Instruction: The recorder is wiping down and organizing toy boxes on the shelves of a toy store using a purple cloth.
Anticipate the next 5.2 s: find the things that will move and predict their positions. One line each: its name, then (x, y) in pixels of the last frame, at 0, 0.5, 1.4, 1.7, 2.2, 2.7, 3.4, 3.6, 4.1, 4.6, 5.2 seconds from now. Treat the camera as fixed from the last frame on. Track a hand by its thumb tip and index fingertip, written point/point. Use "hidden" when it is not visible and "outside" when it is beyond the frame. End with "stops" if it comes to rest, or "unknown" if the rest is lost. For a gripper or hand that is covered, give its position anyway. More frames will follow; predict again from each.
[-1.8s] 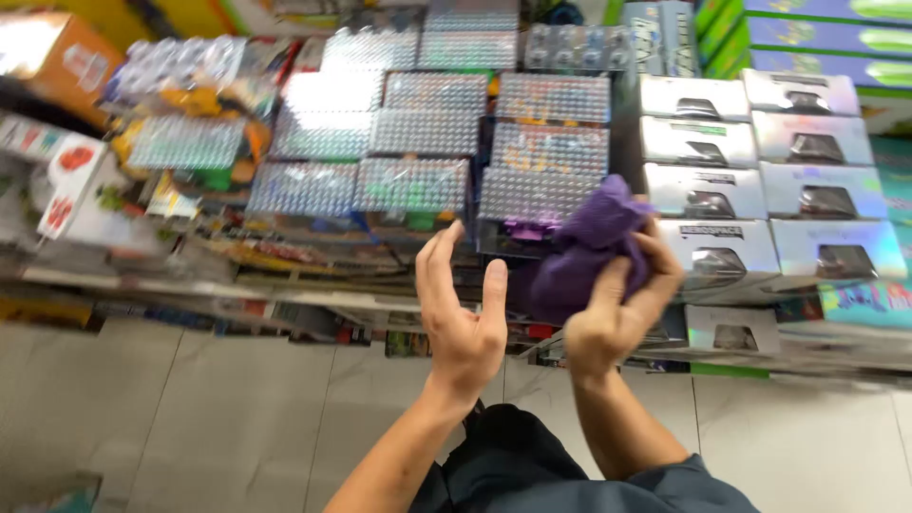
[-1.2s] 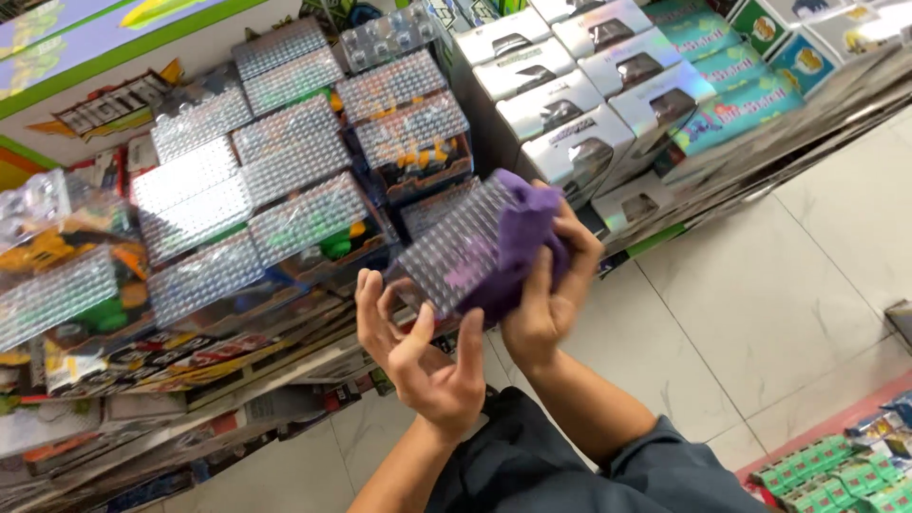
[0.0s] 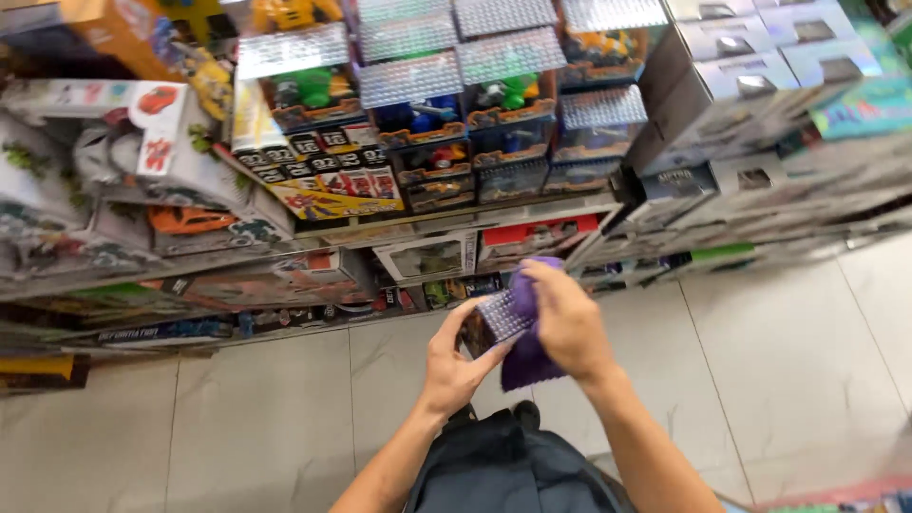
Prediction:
purple cloth: (527, 342) (507, 293) (477, 317) (583, 320) (741, 298) (889, 158) (857, 179) (819, 121) (554, 124) (583, 141) (559, 192)
clear box with purple toy: (494, 322) (456, 294) (428, 281) (510, 300) (677, 254) outside (907, 39) stops
clear box with green toy: (509, 78) (509, 78) (509, 78) (509, 78) (509, 78) (509, 78) (509, 78) (509, 78) (520, 56) (561, 82) (527, 235)
left hand: (508, 346)/(490, 300) (446, 316)/(435, 300) (415, 308)/(415, 278) (485, 326)/(469, 286) (626, 284)/(619, 213) (596, 281)/(584, 257) (532, 235)/(512, 213) (497, 139)/(465, 98) (497, 99)/(468, 37) (542, 124)/(506, 65) (541, 243)/(513, 209)
right hand: (538, 285)/(528, 269) (515, 297)/(509, 274) (476, 332)/(479, 298) (606, 304)/(612, 272) (688, 281)/(711, 235) outside (904, 89)/(897, 116) (834, 83)/(857, 68) (535, 75)/(561, 48) (587, 95)/(605, 74) (561, 226)/(564, 182)

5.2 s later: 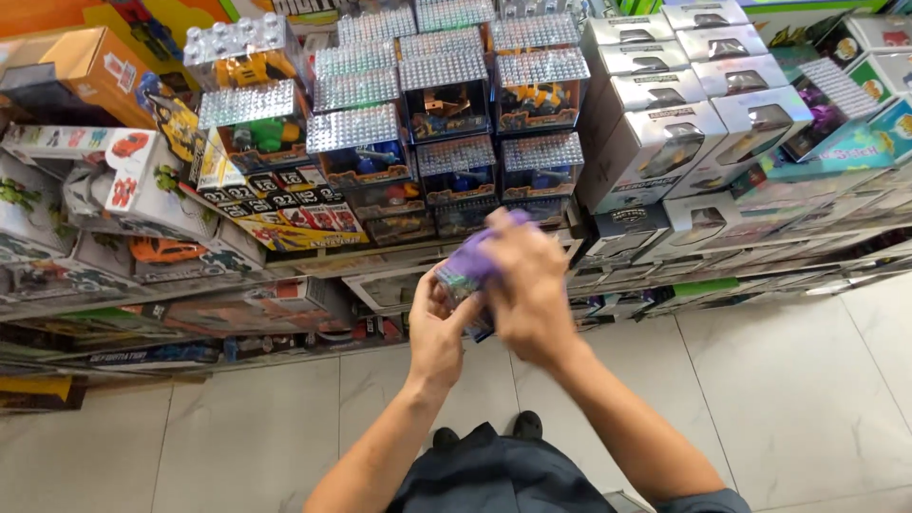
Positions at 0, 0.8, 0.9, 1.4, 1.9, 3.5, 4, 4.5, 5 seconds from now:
purple cloth: (479, 254) (529, 306) (526, 303) (640, 308) (817, 338) (747, 228) (403, 288) (462, 319) (472, 310)
clear box with green toy: (463, 289) (466, 304) (451, 291) (547, 304) (772, 246) hidden hidden hidden hidden
clear box with blue toy: (358, 145) (358, 145) (358, 145) (358, 145) (358, 145) (340, 171) (403, 306) (420, 313) (423, 324)
left hand: (478, 297)/(455, 262) (463, 335)/(442, 286) (459, 322)/(436, 277) (525, 310)/(512, 262) (655, 302)/(643, 214) (400, 184)/(295, 184) (463, 318)/(398, 274) (470, 340)/(393, 288) (445, 343)/(425, 309)
right hand: (485, 285)/(479, 246) (533, 259)/(528, 250) (539, 264)/(535, 247) (658, 269)/(655, 245) (794, 282)/(832, 251) (777, 199)/(778, 176) (397, 286)/(404, 228) (451, 290)/(457, 260) (475, 280)/(478, 269)

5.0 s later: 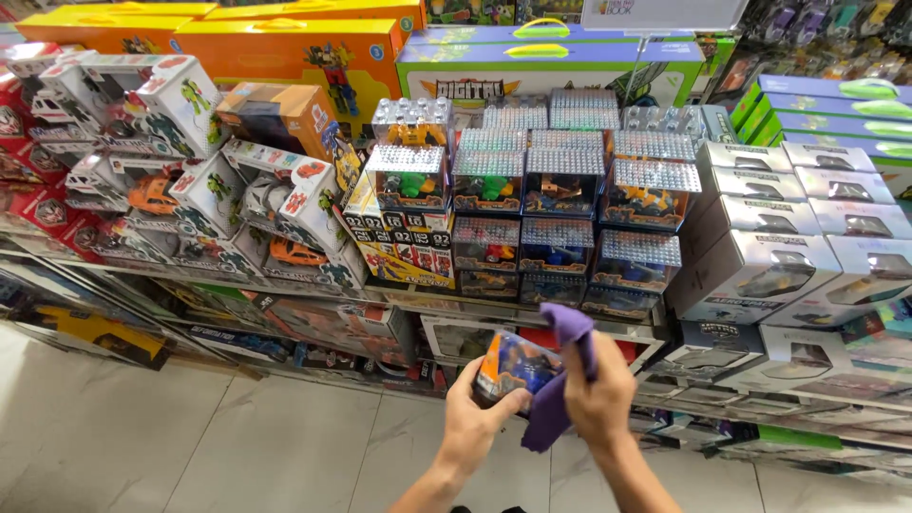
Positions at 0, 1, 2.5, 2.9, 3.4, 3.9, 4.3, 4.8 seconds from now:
purple cloth: (559, 370) (811, 490) hidden (699, 227) (656, 224) (678, 243) (445, 349) (412, 365)
clear box with blue toy: (516, 370) (800, 437) hidden hidden outside stops
clear box with yellow toy: (650, 194) (650, 194) (650, 194) (650, 194) (627, 190) (623, 257) (476, 359) (464, 336)
left hand: (528, 396)/(512, 359) (688, 427)/(694, 364) (626, 219)/(613, 154) (587, 219)/(573, 132) (604, 203)/(593, 177) (623, 291)/(590, 226) (465, 380)/(458, 349) (432, 404)/(425, 358)
right hand: (568, 343)/(572, 334) (766, 471)/(803, 423) unknown

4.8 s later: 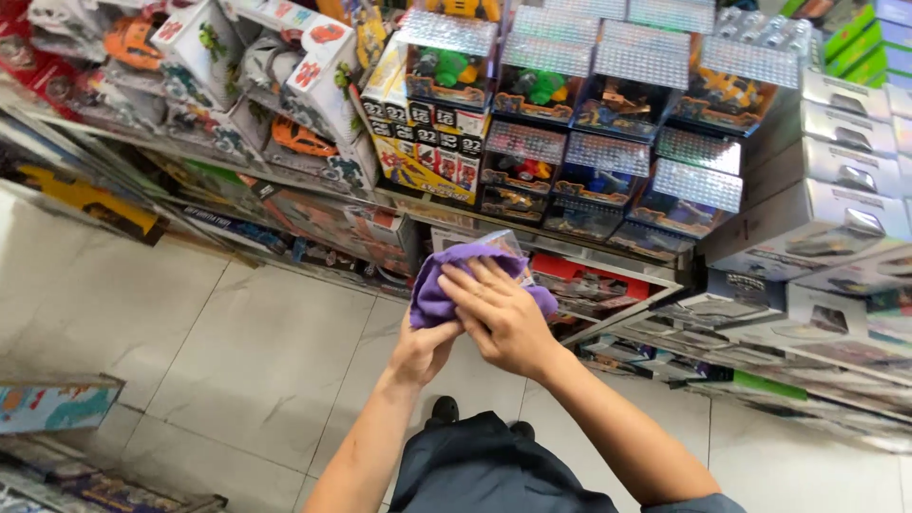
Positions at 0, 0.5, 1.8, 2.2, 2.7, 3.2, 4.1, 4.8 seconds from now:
purple cloth: (449, 282) (540, 311) (751, 461) outside outside outside (718, 159) (516, 240)
clear box with yellow toy: (499, 259) (492, 304) (662, 352) (893, 363) outside outside outside outside
clear box with bronze toy: (630, 88) (630, 88) (630, 88) (630, 88) (630, 88) (630, 88) (624, 140) (460, 289)
left hand: (459, 323)/(455, 277) (466, 346)/(463, 286) (658, 355)/(672, 312) (854, 367)/(874, 300) (805, 264)/(797, 234) (601, 132)/(595, 52) (647, 170)/(607, 127) (444, 264)/(476, 241)
right hand: (465, 311)/(446, 277) (554, 266)/(539, 253) (748, 411)/(749, 383) outside outside outside (728, 179)/(763, 111) (524, 293)/(528, 242)

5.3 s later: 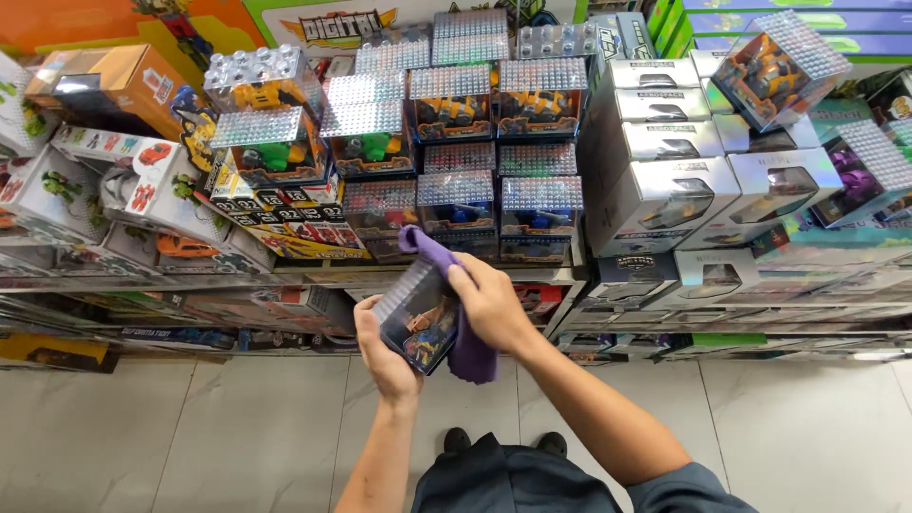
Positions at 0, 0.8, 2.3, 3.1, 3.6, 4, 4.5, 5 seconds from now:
purple cloth: (463, 321) (530, 318) (766, 371) (736, 186) (748, 208) (544, 155) (504, 318) (416, 330)
clear box with bronze toy: (420, 316) (480, 306) (691, 287) (721, 83) stops
clear box with green toy: (368, 138) (368, 138) (368, 138) (380, 131) (388, 142) (411, 153) (460, 321) (478, 323)
left hand: (361, 314)/(382, 299) (482, 329)/(469, 286) (669, 318)/(673, 243) (384, 157)/(364, 81) (383, 163)/(376, 110) (444, 188)/(414, 121) (466, 354)/(459, 309) (422, 365)/(458, 329)
right hand: (451, 269)/(444, 255) (497, 319)/(520, 263) (716, 330)/(738, 287) (720, 105)/(773, 114) (756, 154)/(806, 124) (590, 140)/(590, 89) (515, 296)/(511, 282) (435, 374)/(424, 336)

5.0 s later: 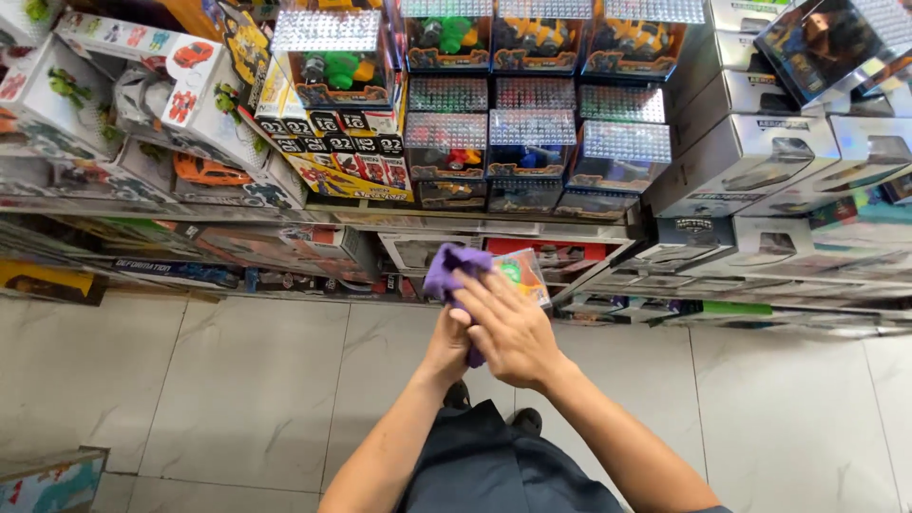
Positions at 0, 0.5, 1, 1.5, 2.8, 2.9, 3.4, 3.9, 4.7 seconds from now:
purple cloth: (456, 278) (481, 266) (445, 281) (434, 281) (543, 349) (567, 339) (778, 405) outside outside
clear box with green toy: (516, 278) (453, 304) (431, 319) (442, 319) (462, 300) (496, 295) (731, 339) outside (909, 109)
left hand: (454, 315)/(487, 283) (452, 334)/(448, 284) (428, 317)/(434, 294) (415, 325)/(432, 280) (433, 316)/(443, 278) (456, 306)/(462, 270) (639, 333)/(651, 272) (544, 301)/(547, 289) (572, 72)/(553, 7)
right hand: (473, 324)/(465, 284) (472, 303)/(478, 259) (456, 317)/(448, 278) (444, 333)/(424, 288) (552, 289)/(529, 297) (578, 312)/(565, 281) (727, 374)/(741, 325) outside outside

